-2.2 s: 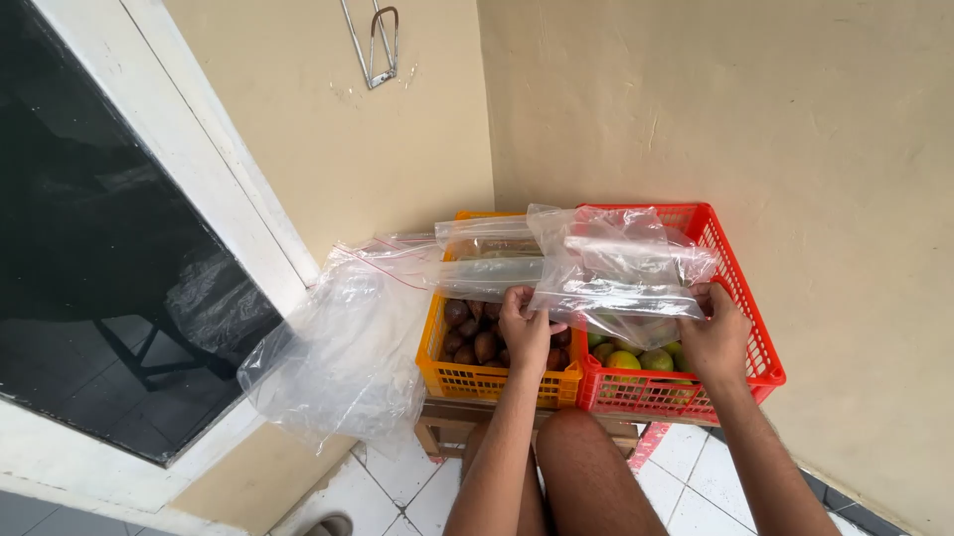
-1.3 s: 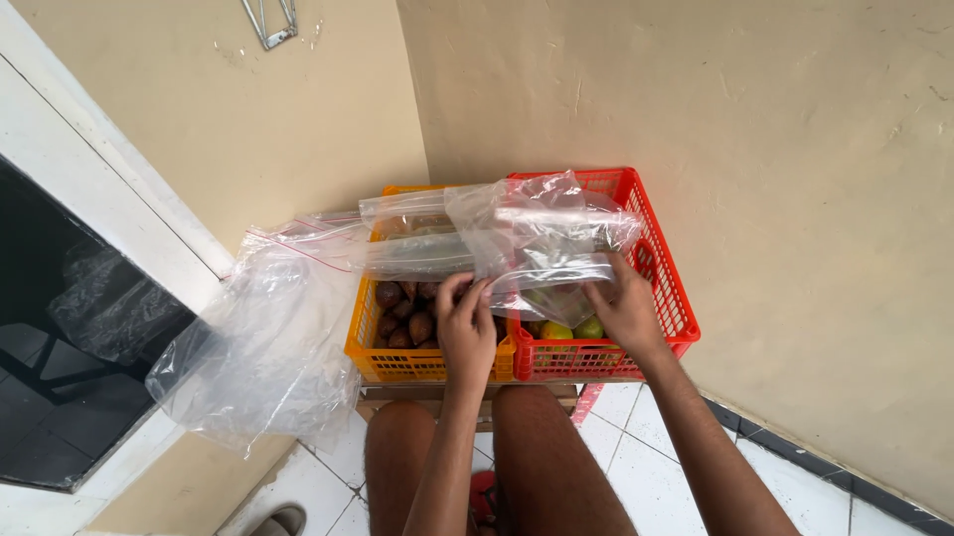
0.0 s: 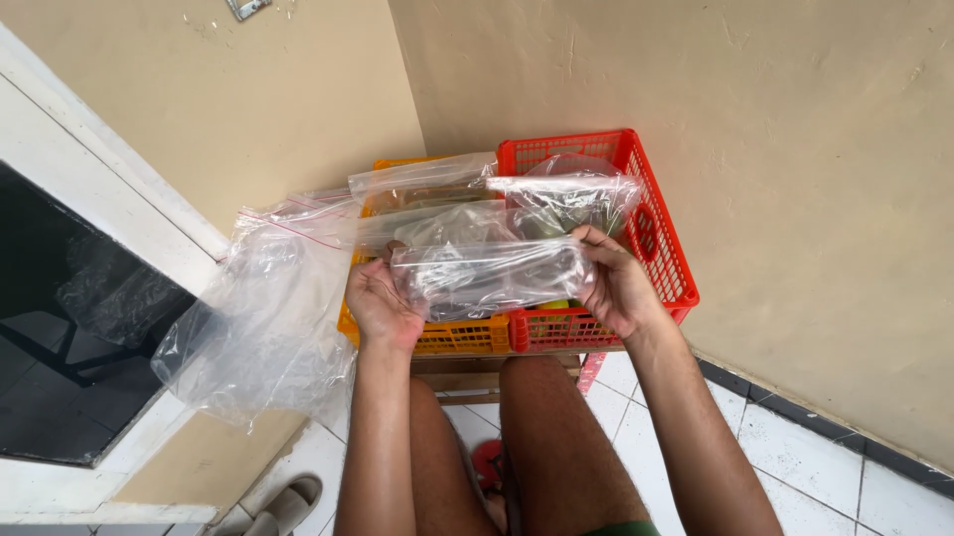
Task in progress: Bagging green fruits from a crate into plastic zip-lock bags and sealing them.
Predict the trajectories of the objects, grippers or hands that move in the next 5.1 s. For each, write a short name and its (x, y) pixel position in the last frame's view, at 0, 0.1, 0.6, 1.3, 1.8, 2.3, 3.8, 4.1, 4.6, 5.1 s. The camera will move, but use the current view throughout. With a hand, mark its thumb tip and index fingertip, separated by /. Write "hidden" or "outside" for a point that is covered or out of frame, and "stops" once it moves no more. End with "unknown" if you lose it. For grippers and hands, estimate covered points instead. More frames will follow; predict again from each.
clear plastic zip-lock bag: (489, 268) (492, 273) (495, 273) (484, 278) (505, 276) (526, 268) (495, 254) (498, 250) (493, 255) (493, 256)
left hand: (378, 265)/(392, 250) (386, 270)/(398, 252) (424, 267)/(408, 267) (434, 300)/(415, 283) (439, 278)/(449, 290) (446, 281)/(451, 270) (421, 251)/(435, 257) (424, 252)/(440, 260) (422, 251)/(440, 259) (415, 248)/(429, 255)
right hand: (584, 250)/(577, 240) (589, 253)/(579, 241) (579, 259)/(573, 226) (548, 279)/(550, 272) (592, 263)/(570, 268) (594, 275)/(597, 263) (566, 262)/(558, 240) (568, 245)/(558, 245) (561, 252)/(547, 252) (556, 261)/(544, 266)

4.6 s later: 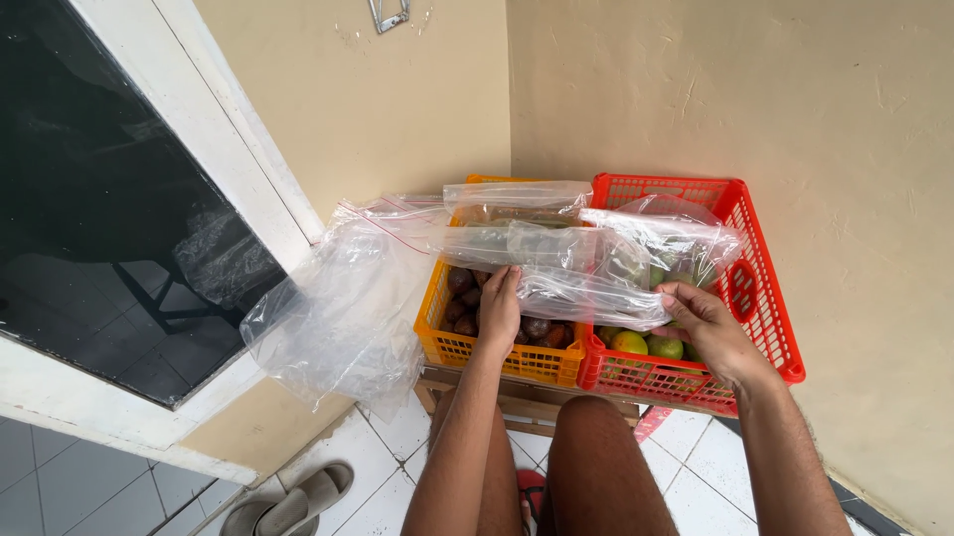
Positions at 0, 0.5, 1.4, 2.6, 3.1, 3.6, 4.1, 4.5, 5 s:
clear plastic zip-lock bag: (586, 284) (584, 285) (620, 272) (595, 273) (616, 271) (608, 271) (615, 261) (618, 261) (583, 279)
left hand: (514, 268)/(529, 279) (506, 264)/(517, 273) (538, 263)/(550, 267) (509, 265)/(512, 264) (548, 270)/(542, 262) (530, 260)/(542, 263) (534, 287)/(520, 255) (532, 268)/(534, 253) (499, 279)/(499, 270)
right hand: (662, 294)/(646, 291) (654, 302)/(638, 305) (703, 298)/(702, 273) (653, 313)/(668, 265) (681, 289)/(682, 278) (678, 283)/(679, 290) (691, 286)/(718, 261) (709, 268)/(704, 260) (683, 289)/(675, 281)

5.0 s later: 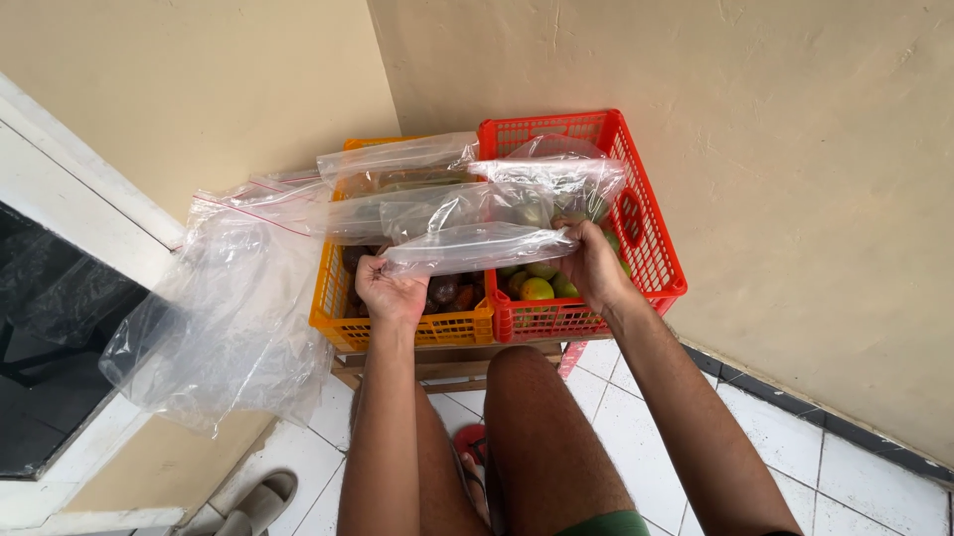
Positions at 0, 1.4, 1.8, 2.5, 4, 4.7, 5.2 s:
clear plastic zip-lock bag: (474, 240) (494, 241) (478, 235) (491, 228) (472, 238) (462, 250) (441, 237)
left hand: (389, 256)/(388, 246) (435, 246)/(440, 257) (432, 260)/(414, 241) (408, 233)/(420, 237) (396, 237)/(413, 265) (429, 263)/(432, 239) (415, 263)/(401, 210)
right hand: (568, 233)/(561, 227) (566, 216)/(546, 203) (549, 242)/(532, 236) (569, 228)/(575, 205) (544, 217)/(544, 238) (531, 253)/(508, 257) (504, 249)/(489, 206)

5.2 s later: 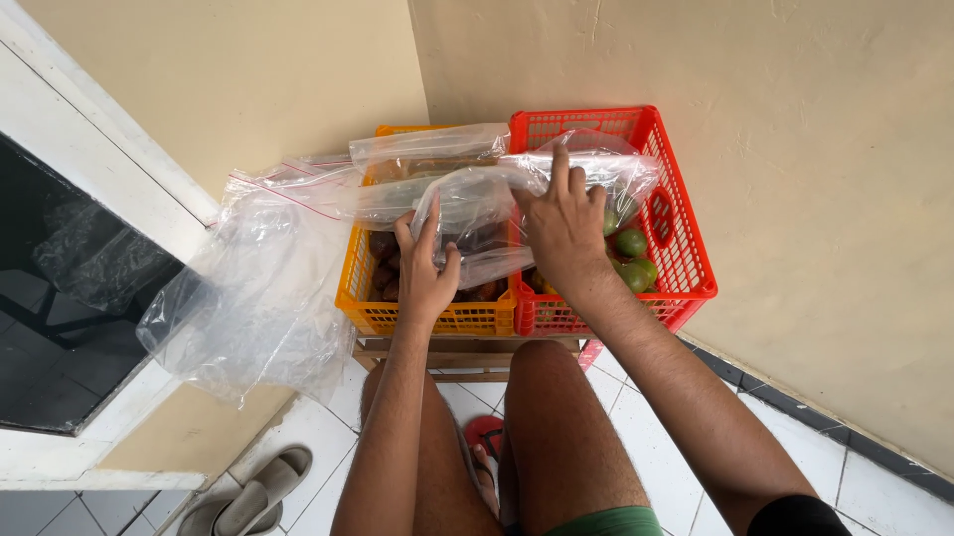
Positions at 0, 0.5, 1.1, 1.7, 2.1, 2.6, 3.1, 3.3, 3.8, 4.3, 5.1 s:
clear plastic zip-lock bag: (474, 223) (465, 227) (467, 215) (425, 238) (426, 235) (417, 245) (424, 247) stops
green citrus fruit: hidden (603, 266) (603, 266) (603, 266) (603, 266) (603, 266) (603, 266) (603, 266) (603, 266) (605, 267) (594, 222)
left hand: (447, 248)/(436, 193) (422, 249)/(433, 213) (424, 235)/(415, 209) (356, 246)/(353, 237) (375, 248)/(385, 220) (362, 249)/(373, 221) (370, 255)/(378, 220) (374, 258)/(381, 224) stops
right hand: (536, 238)/(524, 195) (477, 263)/(451, 259) (497, 236)/(489, 237) (477, 250)/(464, 246) (417, 257)/(409, 258) (406, 255)/(393, 265) (608, 250)/(599, 240) (608, 253)/(608, 235) (610, 273)/(603, 253) (619, 282)/(599, 255) (591, 243)/(594, 205)

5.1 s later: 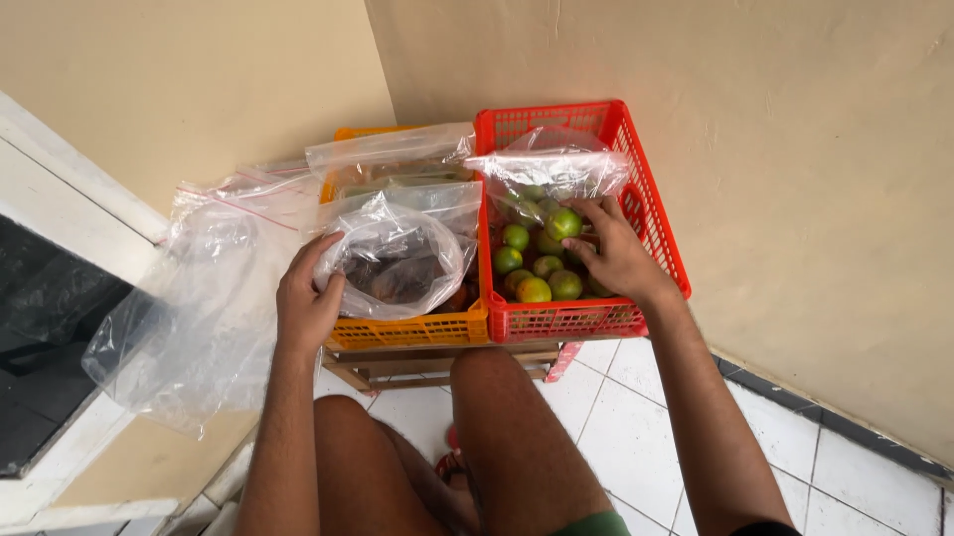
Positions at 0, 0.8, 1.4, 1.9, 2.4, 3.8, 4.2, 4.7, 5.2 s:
green citrus fruit: (563, 223) (485, 214) (350, 272) stops
green citrus fruit: (549, 243) (549, 243) (549, 243) (549, 243) (549, 243) (348, 262) (355, 284) (353, 292) (358, 293)
left hand: (336, 277)/(342, 234) (330, 275)/(335, 229) (320, 273)/(332, 220) (323, 274)/(332, 223) (326, 279)/(341, 225) (318, 275)/(322, 218) stops
right hand: (561, 245)/(563, 206) (485, 237)/(480, 186) (361, 286)/(349, 279) (396, 235)/(383, 224) (546, 221)/(541, 219) (359, 277)/(324, 247) (372, 294)/(345, 268) (366, 299)/(344, 281) (373, 270)/(348, 263)

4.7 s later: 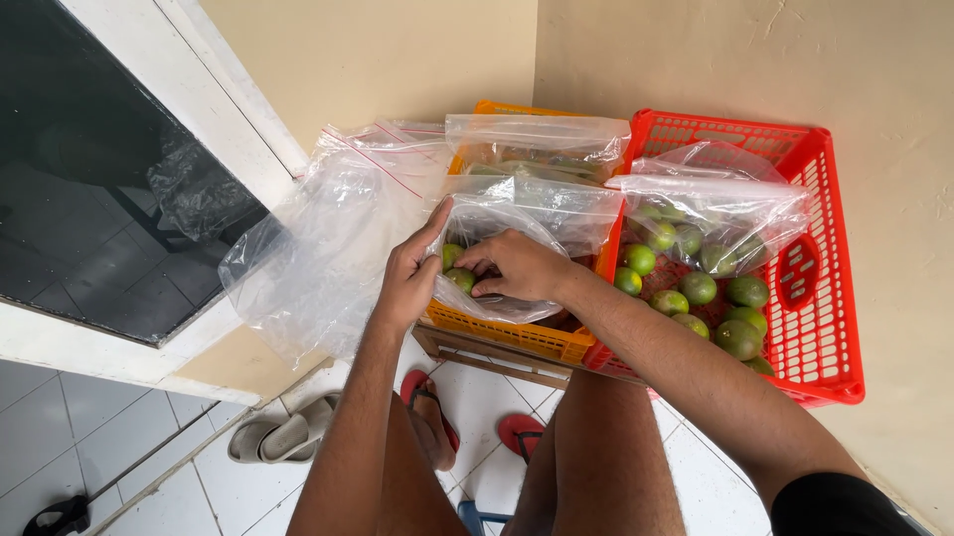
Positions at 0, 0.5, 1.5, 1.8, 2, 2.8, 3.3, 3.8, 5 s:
bright green citrus fruit: (639, 259) (639, 259) (639, 259) (639, 259) (639, 259) (590, 199) (481, 253) (483, 250) (490, 251)
right hand: (471, 294)/(455, 269) (486, 266)/(464, 252) (652, 197)/(643, 187) (650, 285)/(621, 253) (645, 286)/(617, 254) (580, 225)/(586, 160) (488, 271)/(475, 232) (497, 261)/(476, 234) (701, 276)/(692, 278)

